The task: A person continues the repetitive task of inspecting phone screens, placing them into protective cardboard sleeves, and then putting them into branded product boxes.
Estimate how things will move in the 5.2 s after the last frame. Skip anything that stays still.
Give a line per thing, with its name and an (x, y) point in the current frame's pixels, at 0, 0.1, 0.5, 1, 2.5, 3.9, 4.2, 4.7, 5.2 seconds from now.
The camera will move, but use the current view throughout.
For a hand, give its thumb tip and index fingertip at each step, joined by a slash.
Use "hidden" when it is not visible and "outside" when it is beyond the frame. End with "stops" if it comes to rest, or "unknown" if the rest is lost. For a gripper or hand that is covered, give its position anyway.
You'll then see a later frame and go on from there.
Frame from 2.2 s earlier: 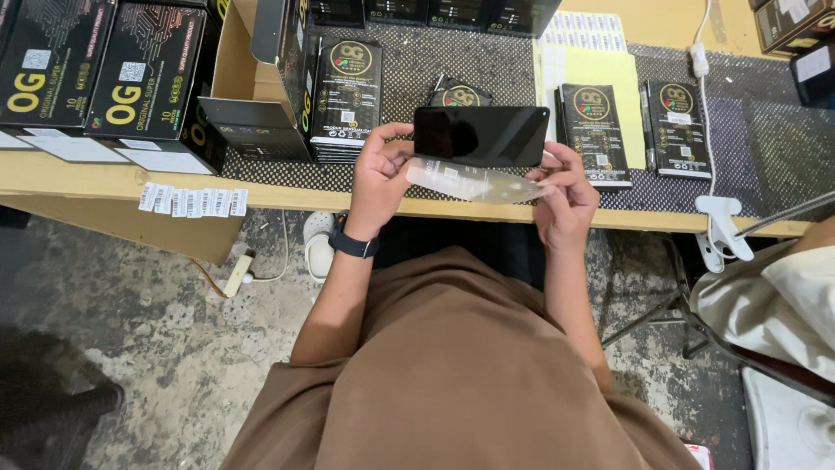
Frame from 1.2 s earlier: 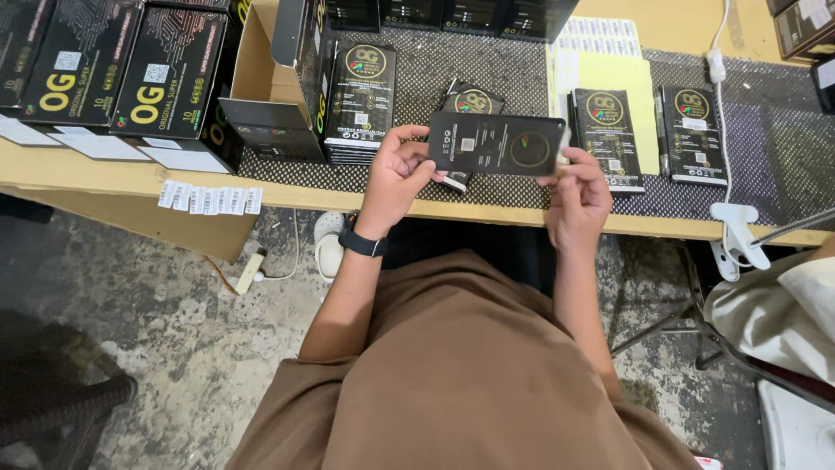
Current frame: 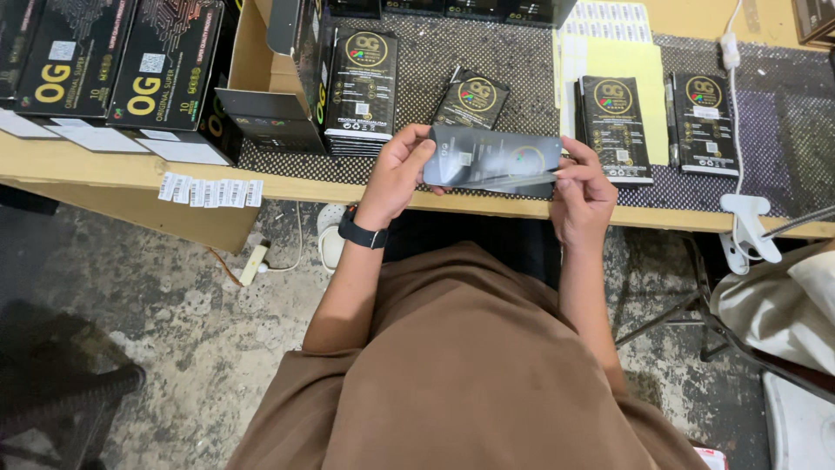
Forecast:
phone screen with orange flex cable: (493, 164) (495, 169) (501, 179) (506, 190) (493, 107) (481, 105) (476, 102) (477, 131) (464, 138)
clear printed protective film: (493, 158) (495, 161) (501, 166) (516, 164) (493, 107) (481, 105) (476, 102) (477, 131) (464, 138)
left hand: (429, 144)/(442, 137) (432, 145)/(443, 140) (438, 153)/(446, 151) (449, 166)/(460, 161) (447, 161)/(441, 143) (450, 167)/(429, 146) (445, 166)/(424, 146) (477, 162)/(464, 119) (432, 81)/(457, 55)
right hand: (562, 176)/(562, 176) (563, 173)/(563, 174) (571, 169)/(573, 170) (588, 152)/(589, 153) (451, 213)/(441, 157) (470, 148)/(463, 156) (505, 137)/(475, 151) (479, 169)/(477, 151) (474, 176)/(464, 157)

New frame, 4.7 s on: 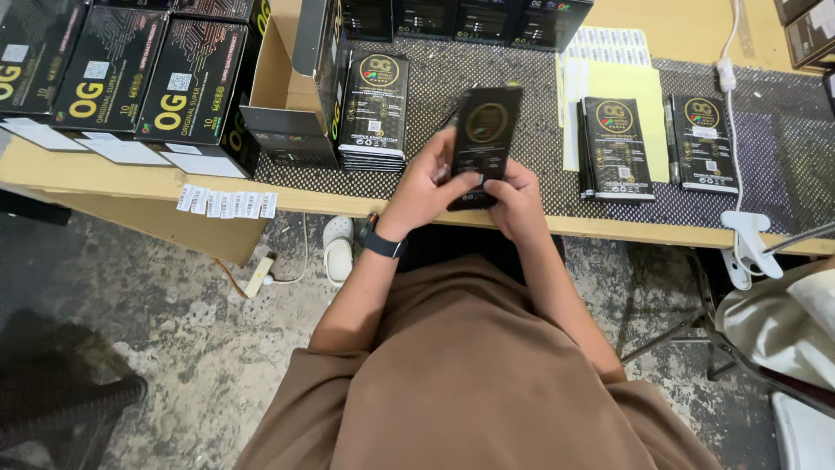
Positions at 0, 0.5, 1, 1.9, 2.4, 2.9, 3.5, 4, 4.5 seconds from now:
phone screen with orange flex cable: (483, 146) (471, 152) (488, 118) (462, 135) (470, 134) (467, 136) (512, 146) (516, 155) (510, 153)
clear printed protective film: (483, 146) (471, 152) (488, 118) hidden hidden hidden hidden hidden hidden
white barcode sticker: hidden hidden hidden hidden hidden (261, 194) (539, 151) (522, 140) (520, 137)
left hand: (483, 176)/(470, 135) (442, 99)/(464, 75) (489, 184)/(476, 133) (430, 190)/(453, 145) (449, 186)/(456, 137) (449, 195)/(461, 147) (493, 178)/(509, 150) (490, 183)/(507, 163) (479, 186)/(496, 167)
right hand: (484, 183)/(482, 166) (479, 189)/(470, 171) (470, 181)/(478, 147) (471, 213)/(459, 204) (284, 261)/(270, 225) (290, 226)/(273, 208) (535, 153)/(566, 117) (515, 142)/(534, 114) (510, 141)/(544, 104)

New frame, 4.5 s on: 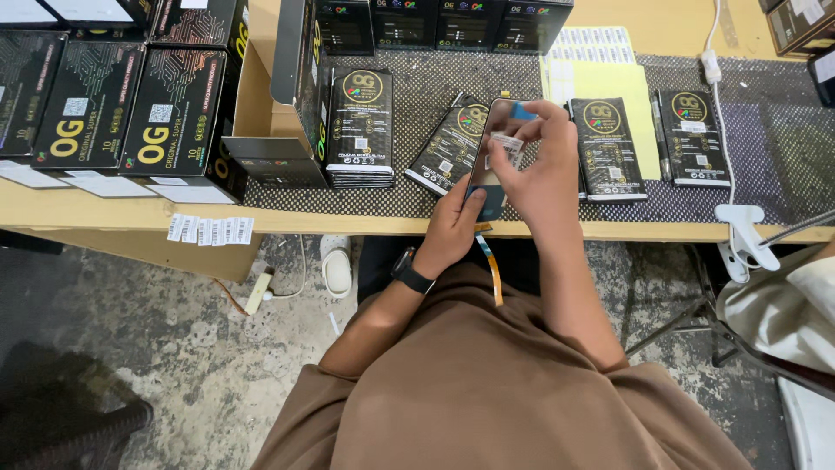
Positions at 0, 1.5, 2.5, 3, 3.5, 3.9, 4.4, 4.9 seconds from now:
phone screen with orange flex cable: (498, 157) (502, 166) (468, 145) (508, 149) (548, 150) (565, 148) (589, 149) (603, 155)
clear printed protective film: hidden hidden hidden (508, 149) (548, 150) (565, 148) (589, 149) (603, 155)
black OG cardboard sleeve: (450, 144) (450, 144) (450, 144) (450, 144) (450, 144) (458, 154) (469, 189) (477, 195)
white barcode sticker: (506, 141) (510, 141) (466, 129) hidden hidden hidden hidden hidden
left hand: (469, 192)/(485, 172) (474, 195)/(488, 180) (452, 187)/(463, 157) (494, 209)/(495, 157) (518, 208)/(513, 147) (472, 198)/(465, 178) (476, 224)/(471, 166) (483, 230)/(481, 156)
right hand: (497, 146)/(528, 107) (501, 141)/(566, 89) (492, 232)/(511, 175) (531, 218)/(511, 178) (533, 180)/(536, 165) (552, 174)/(557, 165) (578, 177)/(591, 158) (590, 183)/(611, 160)

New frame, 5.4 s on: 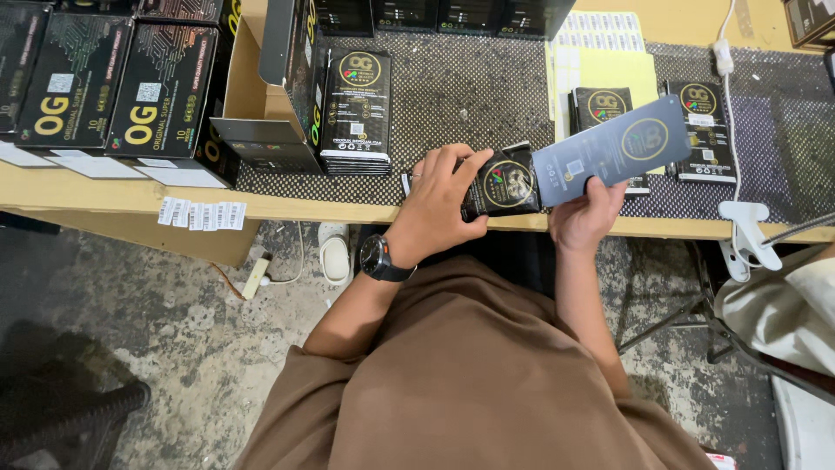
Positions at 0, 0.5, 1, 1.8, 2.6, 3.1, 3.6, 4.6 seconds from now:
phone screen with orange flex cable: (611, 150) (609, 152) (584, 142) hidden hidden hidden hidden hidden
clear printed protective film: (611, 150) (609, 152) (584, 142) hidden hidden hidden hidden hidden
black OG cardboard sleeve: (478, 187) (480, 191) (507, 175) (545, 136) (638, 135) (607, 140) (587, 148) (479, 154)
left hand: (480, 224)/(489, 152) (481, 226)/(495, 162) (505, 222)/(503, 136) (550, 189)/(511, 97) (581, 207)/(589, 159) (551, 239)/(565, 201) (463, 228)/(468, 199) (538, 171)/(525, 120)
right hand: (595, 180)/(620, 154) (594, 179)/(618, 152) (555, 184)/(564, 148) (498, 232)/(507, 194) (615, 169)/(642, 145) (615, 170)/(638, 150) (624, 168)/(643, 153) (484, 240)/(524, 219)

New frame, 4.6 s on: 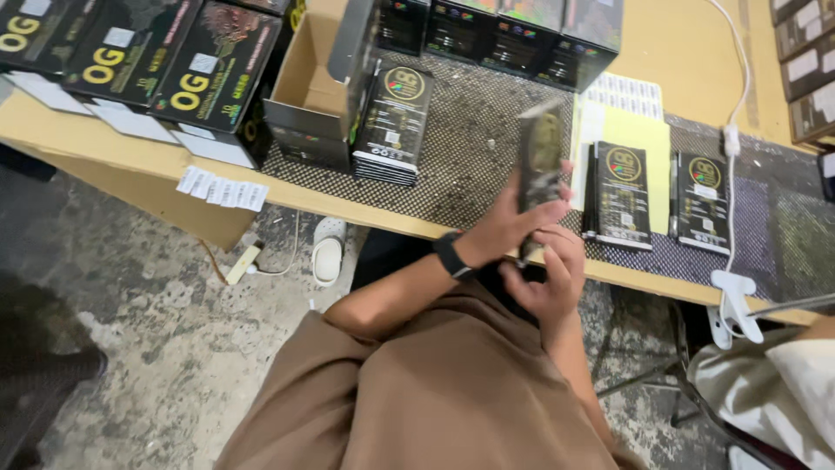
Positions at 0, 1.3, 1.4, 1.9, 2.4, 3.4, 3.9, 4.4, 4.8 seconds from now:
black OG cardboard sleeve: (540, 176) (562, 269) (561, 271) (555, 260) (577, 237) (658, 188) (621, 190) (614, 198) (622, 186)
black OG cardboard sleeve: (395, 114) (395, 114) (395, 114) (395, 114) (395, 114) (395, 114) (395, 114) (397, 122) (407, 144)
left hand: (567, 206)/(561, 157) (503, 261)/(566, 281) (501, 263)/(566, 283) (496, 253)/(562, 277) (517, 242)/(557, 243) (610, 244)/(605, 182) (514, 221)/(520, 179) (419, 184)/(410, 152) (379, 184)/(392, 171)
right hand: (499, 263)/(548, 249) (718, 223)/(665, 185) (717, 201)/(691, 165) (651, 201)/(636, 177) (584, 247)/(608, 194) (647, 228)/(674, 206) (626, 216)/(664, 203) (594, 231)/(644, 209) (613, 247)/(658, 237)

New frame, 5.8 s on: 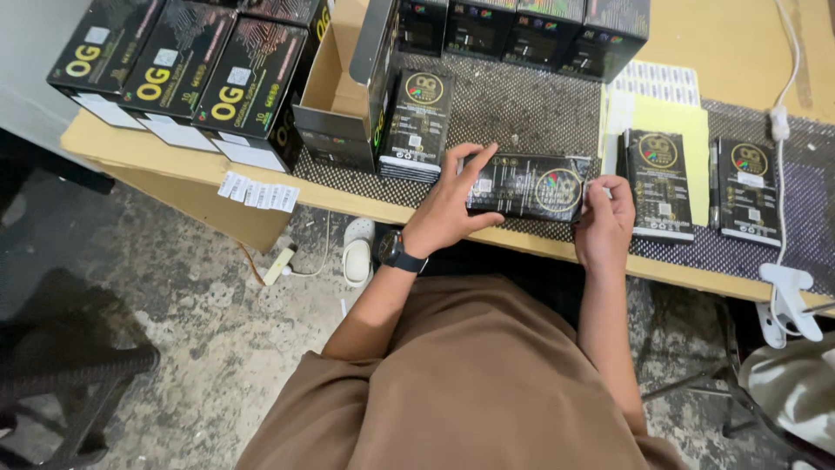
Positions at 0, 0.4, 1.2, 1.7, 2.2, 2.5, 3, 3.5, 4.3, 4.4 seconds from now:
black OG cardboard sleeve: (528, 185) (525, 185) (526, 188) (527, 204) (519, 178) (502, 168) (504, 140) (492, 153) (510, 143) hidden
phone screen with orange flex cable: hidden hidden hidden (589, 227) (663, 214) (660, 201) (629, 193) (624, 199) (547, 169) (530, 148)
left hand: (504, 221)/(495, 145) (505, 220)/(497, 145) (503, 220)/(501, 154) (499, 229)/(502, 161) (492, 210)/(484, 148) (497, 209)/(489, 181) (494, 191)/(505, 157) (498, 208)/(507, 189) (516, 198)/(542, 163) (493, 205)/(524, 135)
right hand: (597, 186)/(599, 185) (594, 187)/(597, 186) (591, 187)/(590, 183) (584, 221)/(586, 232) (717, 241)/(714, 256) (712, 231)/(707, 225) (700, 200)/(710, 235) (696, 202)/(706, 237) (620, 104)/(583, 118) (612, 129)/(565, 146)

